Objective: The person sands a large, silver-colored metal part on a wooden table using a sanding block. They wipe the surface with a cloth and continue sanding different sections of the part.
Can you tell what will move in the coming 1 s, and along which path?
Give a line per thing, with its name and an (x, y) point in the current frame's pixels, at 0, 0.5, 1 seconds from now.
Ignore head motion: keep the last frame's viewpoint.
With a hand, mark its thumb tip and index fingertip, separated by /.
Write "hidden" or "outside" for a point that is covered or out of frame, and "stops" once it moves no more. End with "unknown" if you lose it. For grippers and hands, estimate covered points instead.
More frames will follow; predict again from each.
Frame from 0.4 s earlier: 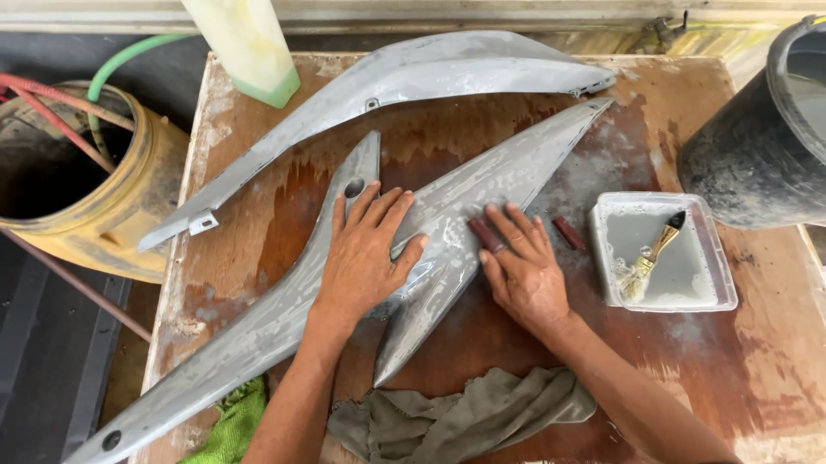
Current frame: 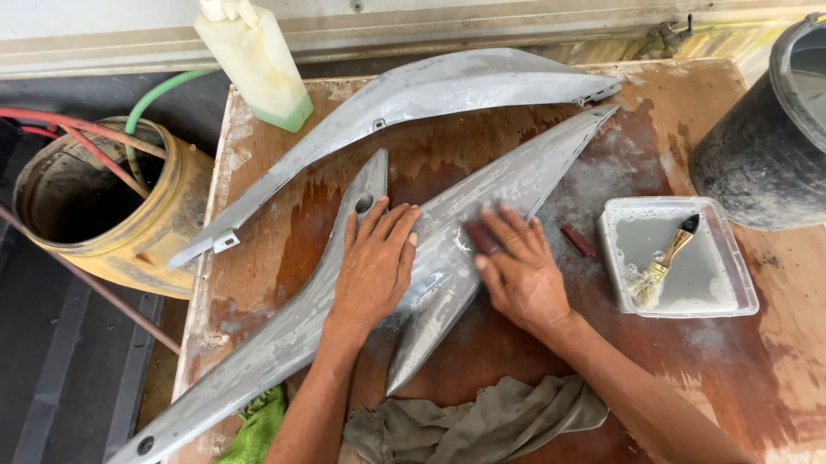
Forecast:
dark red sanding block: (481, 237) (450, 253) (495, 215)
left hand: (411, 239)/(416, 210) (407, 236)/(412, 211) (429, 253)/(411, 214)
right hand: (478, 259)/(473, 236) (452, 273)/(438, 249) (492, 235)/(495, 236)

